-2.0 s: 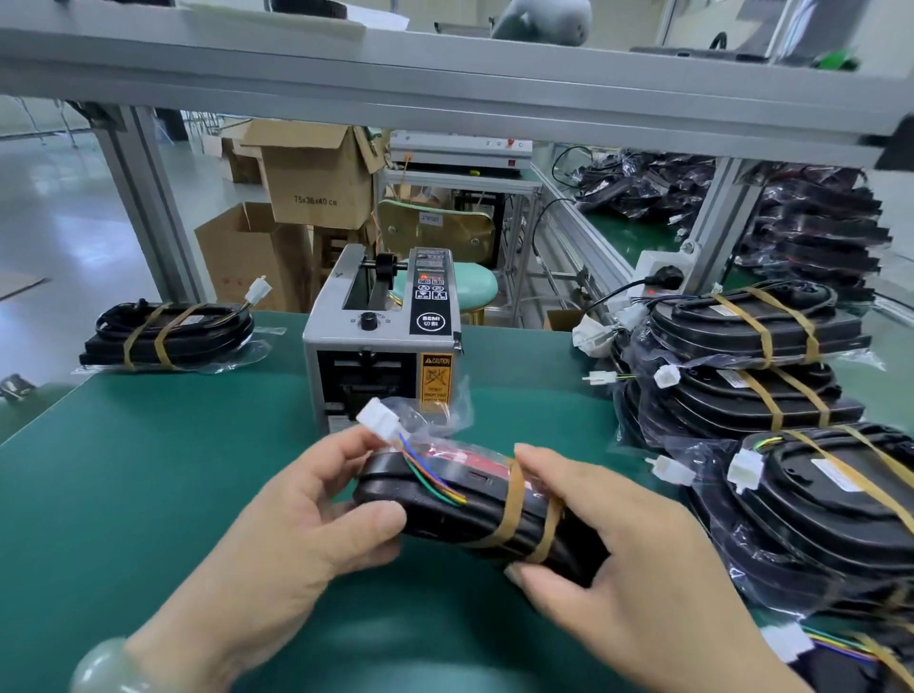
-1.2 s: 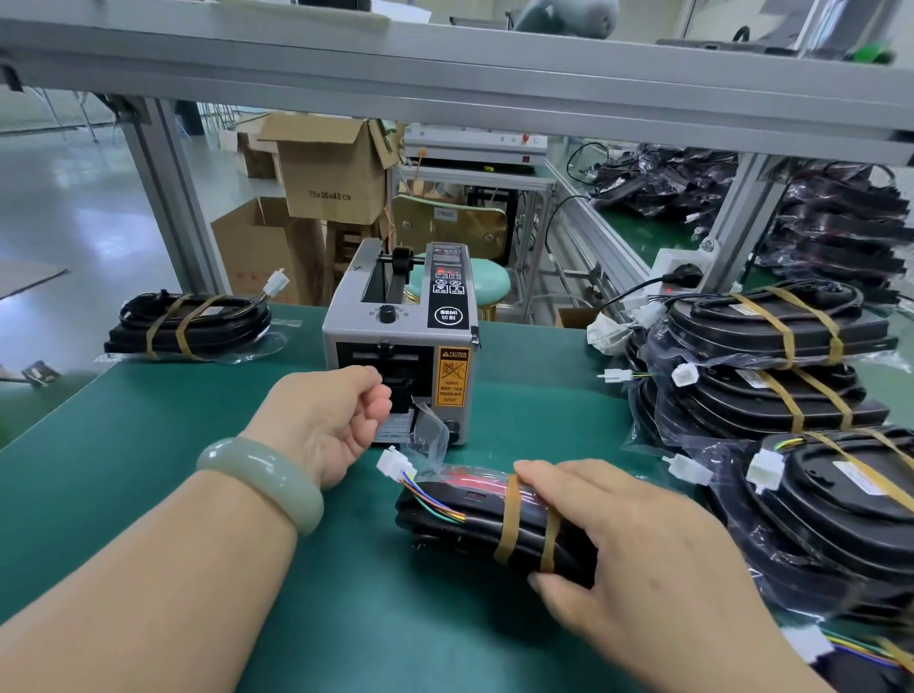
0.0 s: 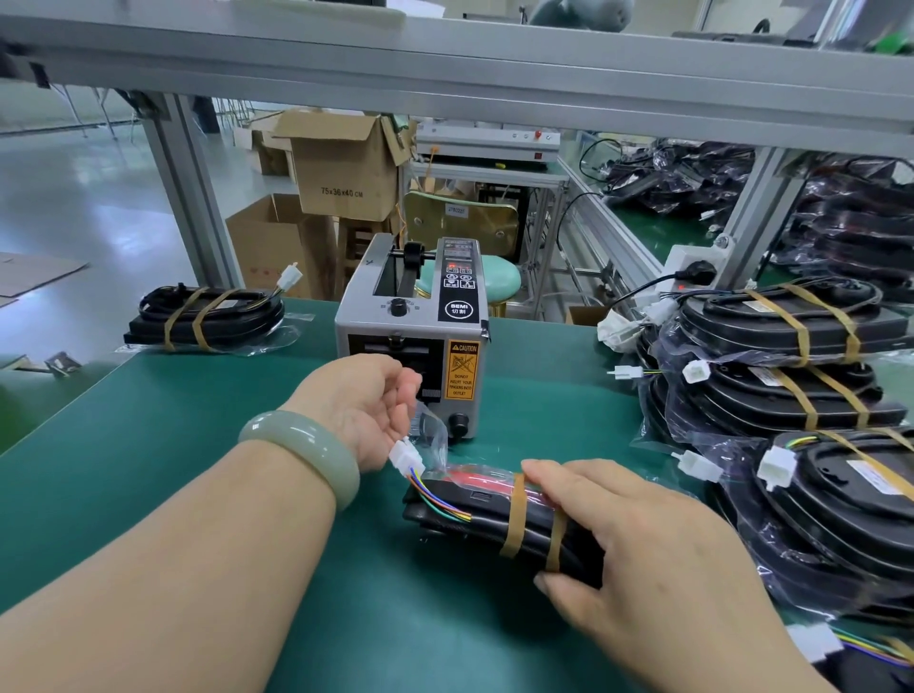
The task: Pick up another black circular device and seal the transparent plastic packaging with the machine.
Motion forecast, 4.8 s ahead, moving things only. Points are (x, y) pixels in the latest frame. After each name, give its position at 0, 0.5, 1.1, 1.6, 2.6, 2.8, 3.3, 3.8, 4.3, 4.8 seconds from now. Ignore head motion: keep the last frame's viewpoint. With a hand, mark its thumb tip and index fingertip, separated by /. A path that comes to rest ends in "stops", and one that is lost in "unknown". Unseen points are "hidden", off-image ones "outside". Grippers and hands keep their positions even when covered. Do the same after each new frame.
left hand: (401, 371)/(418, 376) (397, 366)/(405, 366) (383, 365)/(386, 368) (449, 469)/(447, 495) (460, 432)/(459, 463) (462, 439)/(467, 474) (457, 445)/(456, 487) (460, 443)/(465, 484) (468, 447)/(419, 445) (501, 468)/(440, 358)
right hand: (544, 631)/(524, 487) (546, 629)/(525, 486) (541, 631)/(523, 489) (510, 639)/(522, 501) (509, 604)/(501, 485) (505, 604)/(498, 485) (505, 602)/(495, 483) (501, 606)/(495, 487) (505, 601)/(492, 483) (512, 576)/(482, 457)

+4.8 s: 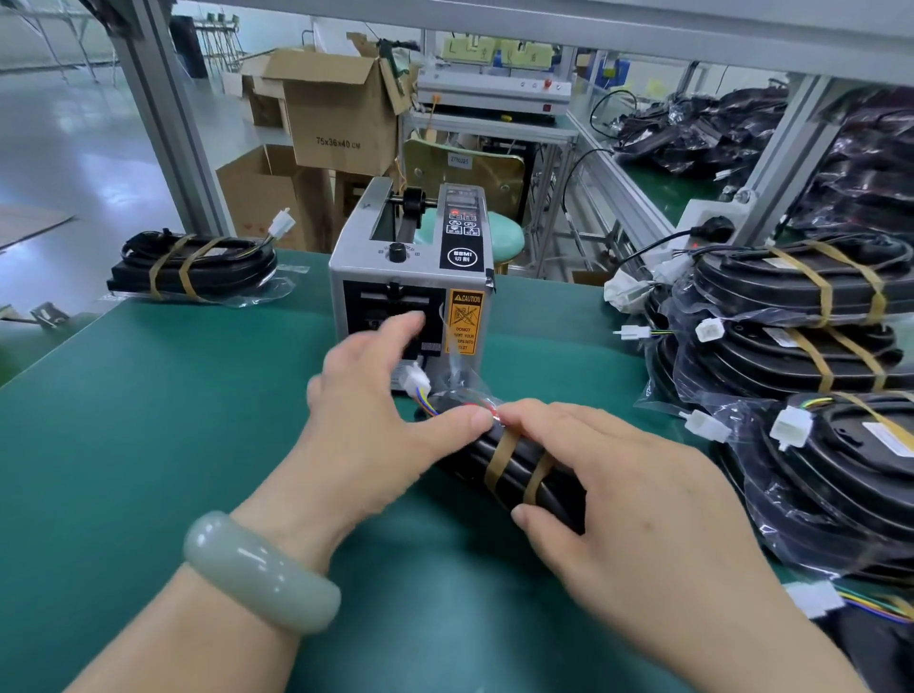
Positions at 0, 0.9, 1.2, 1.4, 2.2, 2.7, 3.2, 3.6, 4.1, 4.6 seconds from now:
black oval device in clear plastic with tan bands: (503, 462) (548, 431) (551, 430) (550, 433) (554, 449) (567, 460) (574, 465) (559, 486) (553, 483) (551, 481)
left hand: (504, 421)/(441, 306) (378, 332)/(382, 343) (386, 310)/(388, 324) (387, 307)/(390, 321) (391, 311)/(396, 323) (385, 308)/(391, 317) (557, 458)/(558, 457) (547, 470)/(547, 486) (556, 491)/(567, 513) (554, 498)/(574, 503)
right hand: (514, 529)/(485, 409) (594, 489)/(599, 384) (603, 497)/(608, 389) (595, 496)/(604, 392) (580, 511)/(589, 417) (592, 523)/(610, 381) (540, 509)/(569, 418) (639, 424)/(557, 432) (655, 421)/(565, 437) (652, 423)/(563, 446)

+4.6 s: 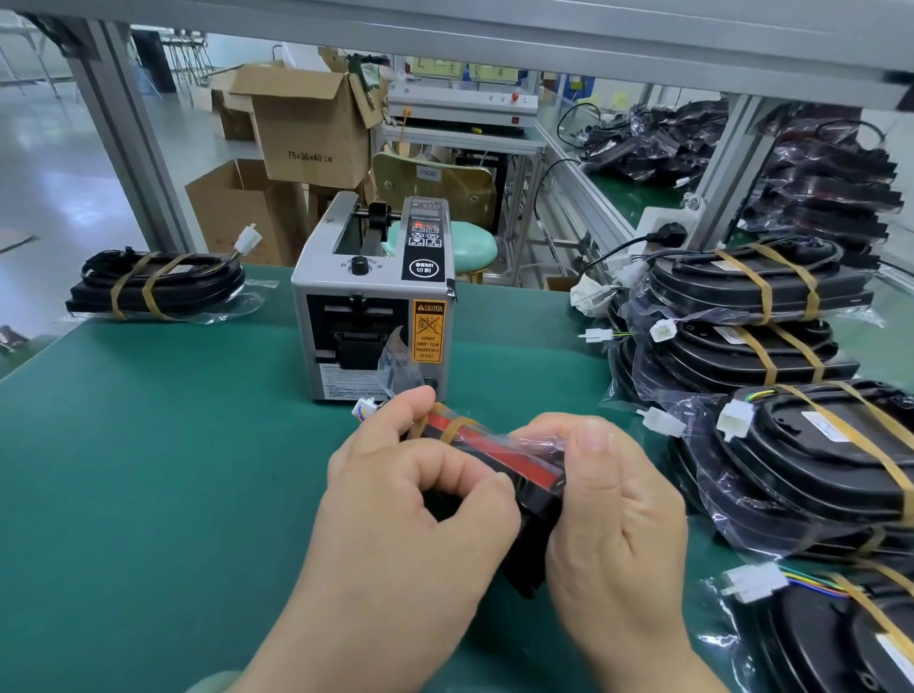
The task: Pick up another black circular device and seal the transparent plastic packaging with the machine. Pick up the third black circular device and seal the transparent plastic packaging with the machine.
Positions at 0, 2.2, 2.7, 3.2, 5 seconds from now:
black oval device in clear plastic with tan bands: (503, 480) (89, 348) (96, 340) (106, 327) (106, 327)
black oval device in clear plastic with tan bands: (756, 279) (756, 279) (756, 279) (756, 279) (488, 424)
left hand: (505, 496)/(525, 500) (75, 334)/(92, 342) unknown
right hand: (594, 420)/(516, 446) (562, 427)/(526, 461) unknown

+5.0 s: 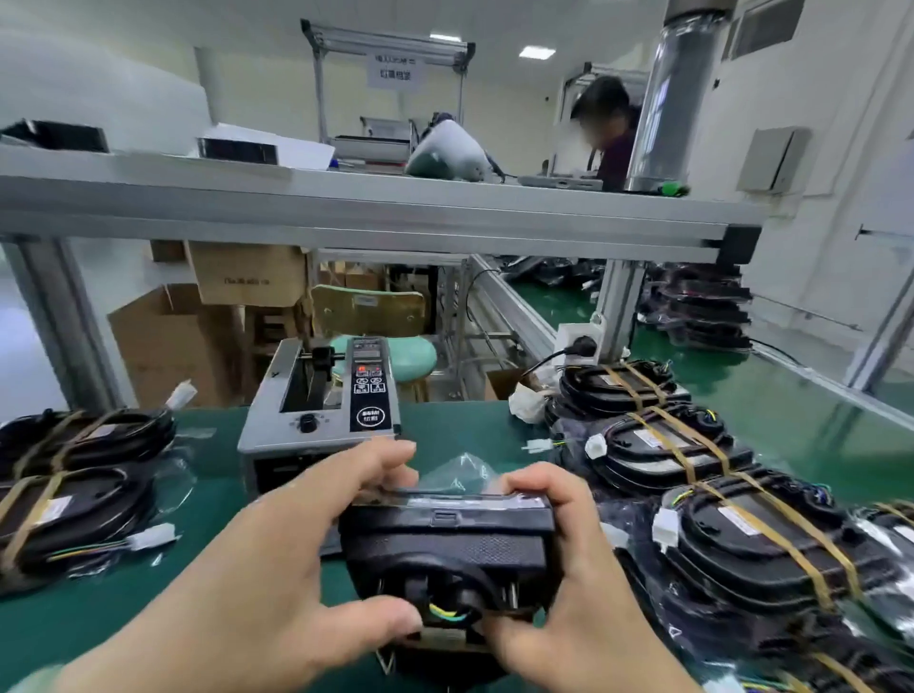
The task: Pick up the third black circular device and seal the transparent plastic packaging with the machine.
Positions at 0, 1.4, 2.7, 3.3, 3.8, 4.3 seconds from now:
black oval device in clear plastic with tan bands: (448, 557) (480, 571) (483, 577) (484, 574) (482, 569) (486, 564)
left hand: (325, 593)/(414, 541) (306, 466)/(307, 483) (357, 565)/(371, 576) (471, 552)/(464, 605) (458, 559)/(451, 605) (476, 559)/(445, 571)
right hand: (469, 608)/(493, 481) (454, 665)/(467, 548) (457, 667)/(474, 551) (459, 657)/(477, 553) (459, 646)/(484, 543) (463, 645)/(485, 541)

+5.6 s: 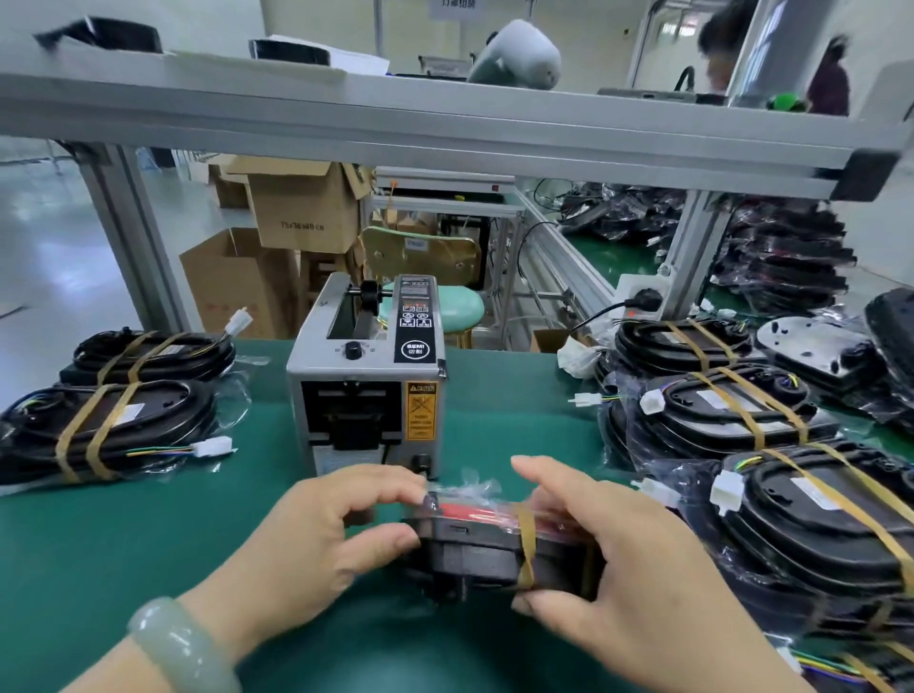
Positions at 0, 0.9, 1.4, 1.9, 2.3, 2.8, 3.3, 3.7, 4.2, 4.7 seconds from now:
left hand: (419, 527)/(434, 504) (351, 399)/(352, 411) (348, 417)/(344, 428) (351, 401)/(357, 411) (346, 403)/(351, 410) (426, 489)/(426, 524) (421, 492)/(444, 502) (423, 486)/(437, 519) (429, 482)/(435, 510) (437, 470)/(445, 454)
right hand: (511, 634)/(495, 489) (488, 605)/(483, 497) (483, 601)/(489, 486) (483, 599)/(486, 476) (481, 598)/(484, 484) (486, 613)/(488, 508) (479, 616)/(491, 508) (477, 616)/(489, 510) (474, 617)/(491, 512) (467, 590)/(488, 482)

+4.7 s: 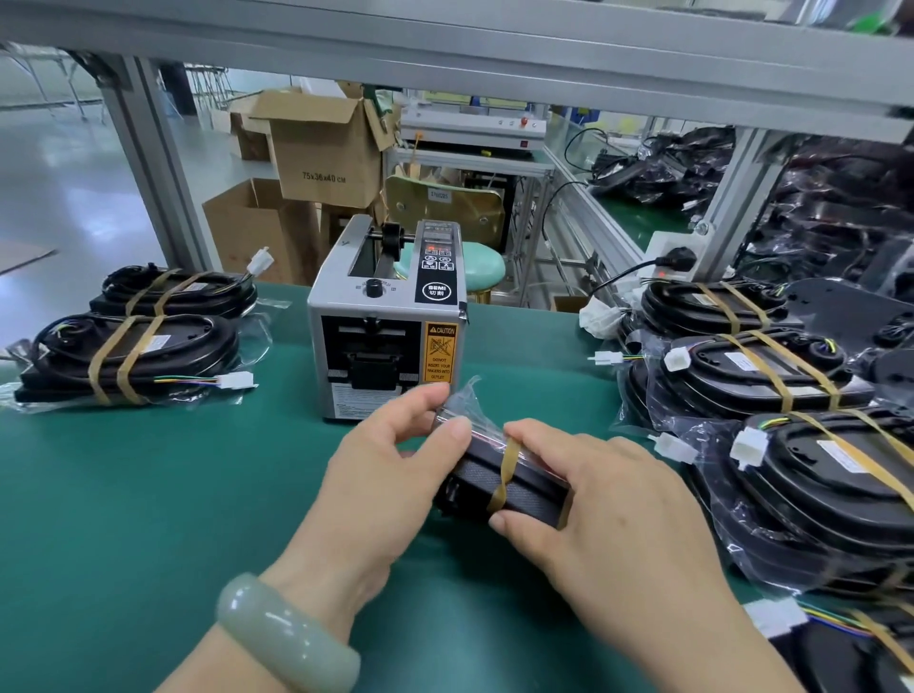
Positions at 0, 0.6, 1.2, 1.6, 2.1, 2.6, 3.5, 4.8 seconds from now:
black oval device in clear plastic with tan bands: (503, 472) (541, 490) (514, 492) (544, 483) (546, 481) (548, 483) (548, 495) (550, 498)
left hand: (454, 406)/(463, 392) (431, 411)/(454, 407) (418, 399)/(439, 394) (364, 359)/(367, 367) (365, 343)/(371, 351) (359, 341)/(365, 351) (529, 464)/(548, 480) (536, 460)/(555, 491)
right hand: (479, 519)/(505, 420) (570, 603)/(579, 467) (546, 533)/(513, 514) (577, 547)/(581, 445) (581, 544)/(586, 442) (576, 554)/(587, 452) (564, 557)/(584, 455) (561, 568)/(579, 457)

